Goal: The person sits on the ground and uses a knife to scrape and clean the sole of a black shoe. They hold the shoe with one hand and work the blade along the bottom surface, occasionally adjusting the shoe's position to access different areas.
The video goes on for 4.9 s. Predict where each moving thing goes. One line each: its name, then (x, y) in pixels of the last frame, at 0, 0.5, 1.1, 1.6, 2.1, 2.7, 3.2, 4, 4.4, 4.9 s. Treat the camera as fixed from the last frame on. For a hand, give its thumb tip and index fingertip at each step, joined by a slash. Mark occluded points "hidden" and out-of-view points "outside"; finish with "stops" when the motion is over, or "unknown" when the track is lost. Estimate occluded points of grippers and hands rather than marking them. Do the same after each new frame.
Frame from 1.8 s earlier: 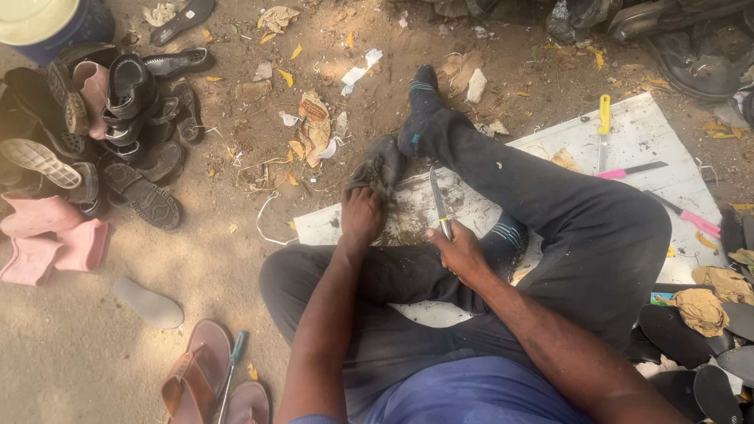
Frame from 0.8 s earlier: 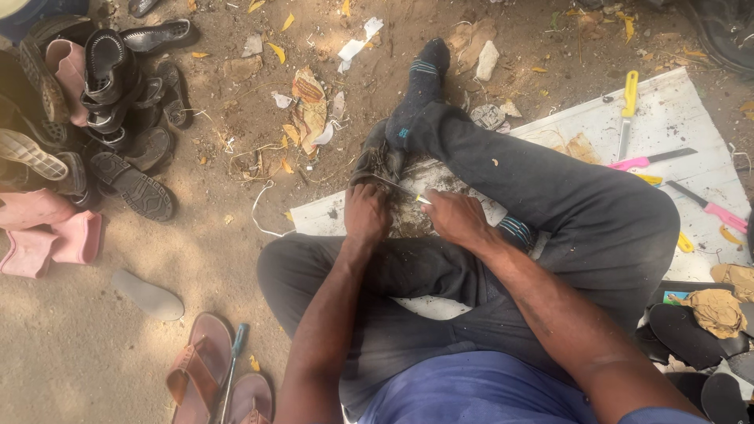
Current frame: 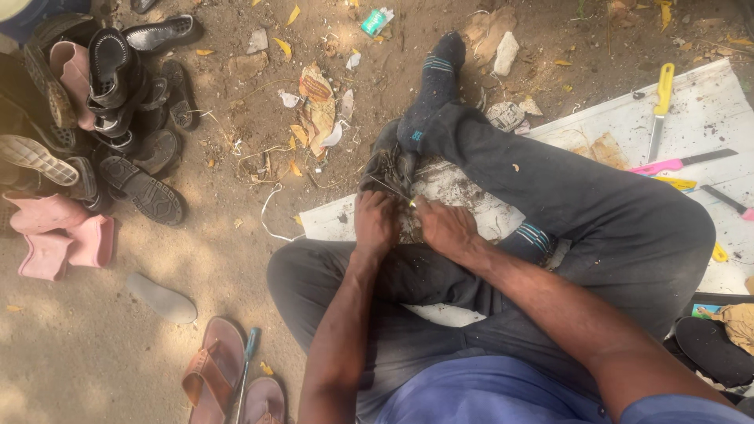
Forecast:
knife with yellow and white handle: (403, 198) (414, 202) (425, 218) (467, 242) (461, 233) (455, 245) (461, 221) (466, 243) (468, 204) (459, 186)
worn dusty black shoe: (388, 167) (391, 165) (403, 168) (429, 179) (439, 179) (445, 183) (451, 181) (454, 184) (406, 202) (404, 196)
left hand: (397, 208)/(398, 201) (400, 203)/(398, 197) (413, 204)/(409, 200) (452, 198)/(451, 197) (454, 191)/(457, 189) (447, 175)/(450, 175) (441, 173)/(443, 175) (441, 204)/(453, 194) (449, 203)/(441, 203) (442, 190)/(436, 194)
right hand: (423, 212)/(424, 205) (418, 209)/(425, 213) (426, 231)/(428, 240) (464, 250)/(464, 255) (460, 248)/(460, 247) (448, 250)/(446, 262) (460, 225)/(450, 225) (462, 260)/(460, 265) (465, 211)/(471, 216) (463, 196)/(468, 199)

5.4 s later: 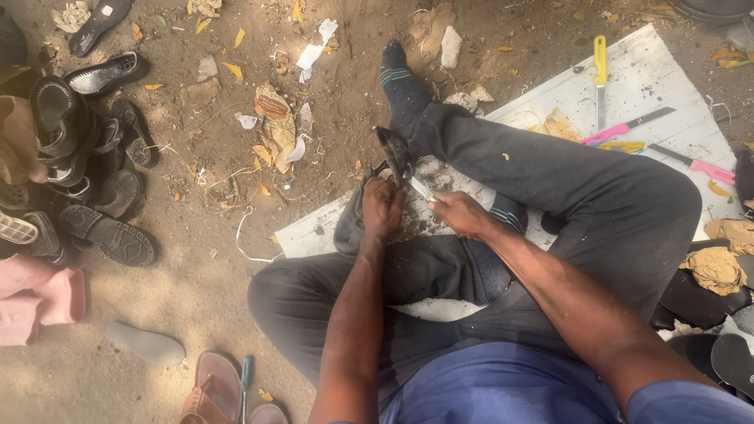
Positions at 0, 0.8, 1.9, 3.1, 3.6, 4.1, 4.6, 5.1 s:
knife with yellow and white handle: (423, 191) (412, 185) (403, 215) (420, 240) (424, 249) (426, 237) (426, 216) (412, 212)
worn dusty black shoe: (365, 198) (367, 180) (370, 176) (378, 172) (385, 184) (402, 184) (399, 190) (360, 198)
left hand: (404, 187)/(400, 191) (400, 174)/(395, 182) (371, 175)/(371, 176) (400, 181)/(375, 171) (402, 176)/(385, 179) (388, 176)/(393, 185) (376, 191)/(388, 192) (361, 196)/(346, 166)
right hand: (430, 203)/(428, 206) (411, 191)/(414, 197) (403, 225)/(409, 225) (420, 250)/(422, 255) (422, 255)/(426, 260) (419, 253)/(427, 254) (416, 239)/(426, 228) (418, 227)/(420, 205)

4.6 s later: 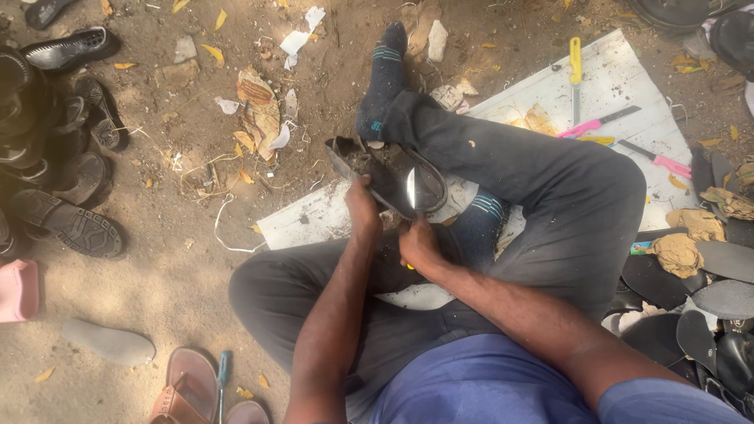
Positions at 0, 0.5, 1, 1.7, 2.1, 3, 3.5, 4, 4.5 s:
knife with yellow and white handle: (412, 203) (400, 197) (354, 150) (373, 175) (383, 198) (438, 215) (399, 198) (404, 177) (408, 153)
worn dusty black shoe: (386, 177) (348, 182) (342, 176) (344, 174) (341, 190) (309, 240) (325, 179) (407, 113) hidden
left hand: (364, 177)/(375, 179) (349, 181)/(335, 150) (358, 167)/(348, 165) (360, 167)/(347, 158) (353, 178)/(335, 166) (303, 219)/(273, 215) (370, 160)/(311, 149) (454, 149)/(435, 115) (371, 175)/(359, 180)
right hand: (403, 224)/(411, 214) (406, 211)/(407, 191) (367, 165)/(362, 145) (386, 186)/(382, 173) (399, 206)/(389, 195) (455, 224)/(444, 212) (407, 204)/(403, 194) (404, 203)/(400, 194) (416, 175)/(415, 154)

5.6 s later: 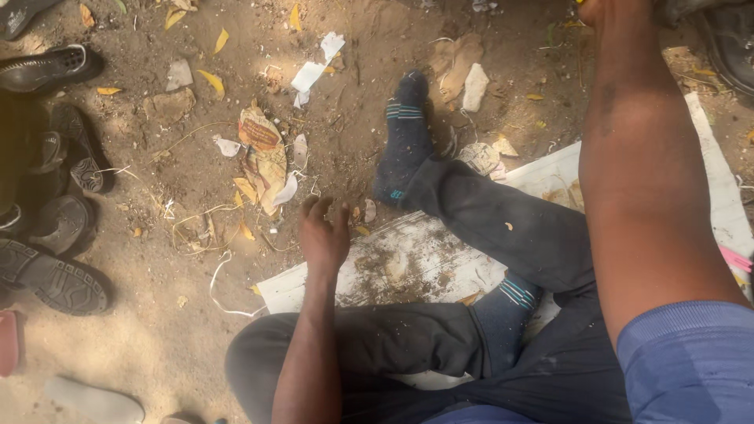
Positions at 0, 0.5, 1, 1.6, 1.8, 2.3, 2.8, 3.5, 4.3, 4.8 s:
knife with yellow and white handle: hidden (454, 203) (411, 278) (459, 290) (461, 292) (446, 298) (422, 293) (397, 277) (383, 282) (380, 293)
black buckle-strap shoe: hidden (435, 135) (324, 260) (347, 281) (346, 284) (330, 224) (362, 251) (356, 252) (360, 243) (362, 244)
black strap shoe with purple lining: hidden (455, 78) (354, 181) (349, 183) (342, 189) (316, 138) stops
left hand: (346, 203)/(331, 196) (342, 222)/(332, 218) (334, 266)/(319, 238) (317, 297)/(312, 280) (315, 284)/(312, 278) (350, 257)/(317, 253) (369, 275)/(356, 263) (371, 268)/(368, 262) (359, 259)/(358, 255) (362, 260)/(359, 259)

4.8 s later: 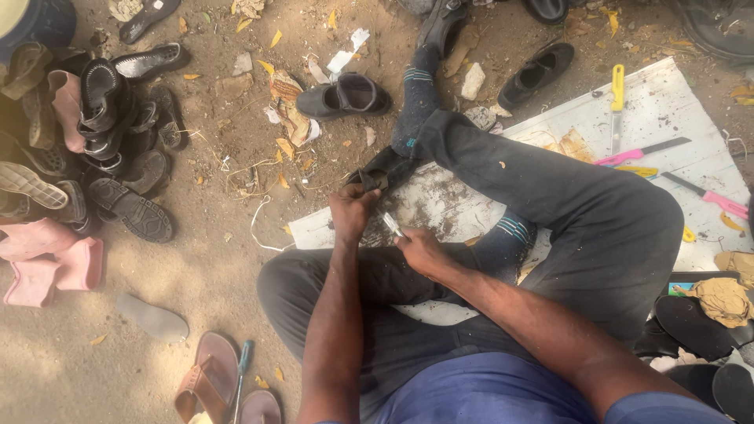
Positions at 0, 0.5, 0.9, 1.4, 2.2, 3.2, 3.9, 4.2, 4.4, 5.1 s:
knife with yellow and white handle: (392, 225) (396, 245) (410, 227) (429, 234) (440, 252) (457, 231) (422, 204) (415, 212) (409, 201) (411, 231)
black buckle-strap shoe: (377, 177) (382, 180) (384, 189) (405, 183) (432, 192) (388, 200) (371, 191) (369, 186) (369, 185) (362, 184)
left hand: (377, 191)/(375, 191) (377, 192)/(372, 193) (397, 207)/(392, 213) (418, 205)/(416, 211) (423, 193)/(430, 201) (427, 210)/(427, 206) (404, 176)/(401, 173) (399, 172)/(396, 167) (394, 168)/(391, 168) (374, 162)/(376, 163)
right hand: (395, 238)/(398, 244) (398, 255)/(403, 256) (412, 233)/(412, 229) (429, 243)/(429, 240) (432, 253)/(430, 250) (457, 245)/(462, 253) (424, 220)/(422, 225) (414, 219)/(416, 213) (409, 208)/(411, 203) (408, 238)/(409, 231)

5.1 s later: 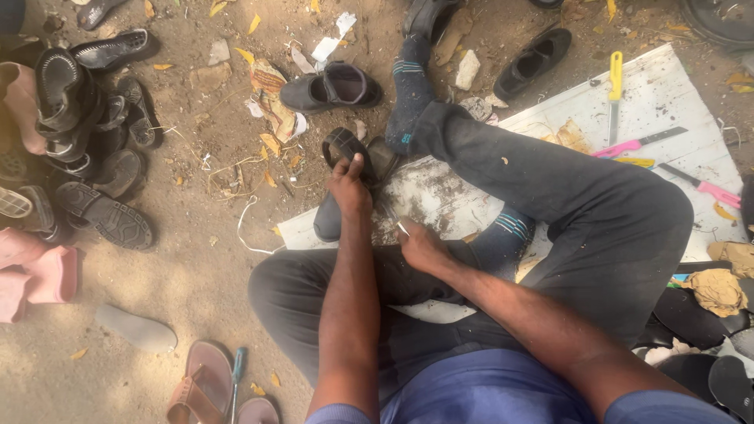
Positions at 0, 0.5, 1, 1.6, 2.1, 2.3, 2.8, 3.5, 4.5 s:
knife with yellow and white handle: (399, 226) (393, 227) (411, 202) (424, 259) (430, 256) (421, 273) (432, 243) (382, 224) (374, 241)
black buckle-strap shoe: (346, 179) (363, 165) (373, 173) (394, 173) (407, 170) (405, 173) (342, 178) (333, 193) (350, 261)
left hand: (358, 156)/(359, 156) (367, 192)/(355, 189) (394, 197)/(374, 181) (402, 193)/(405, 199) (401, 191)/(408, 194) (392, 188)/(396, 189) (367, 205)/(344, 205) (354, 211)/(335, 212) (360, 278)/(346, 271)
right hand: (397, 233)/(398, 227) (399, 243)/(406, 252) (412, 213)/(413, 213) (424, 278)/(431, 262) (421, 268)/(424, 261) (416, 298)/(421, 287) (446, 272)/(445, 236) (400, 246)/(398, 225) (412, 251)/(385, 236)

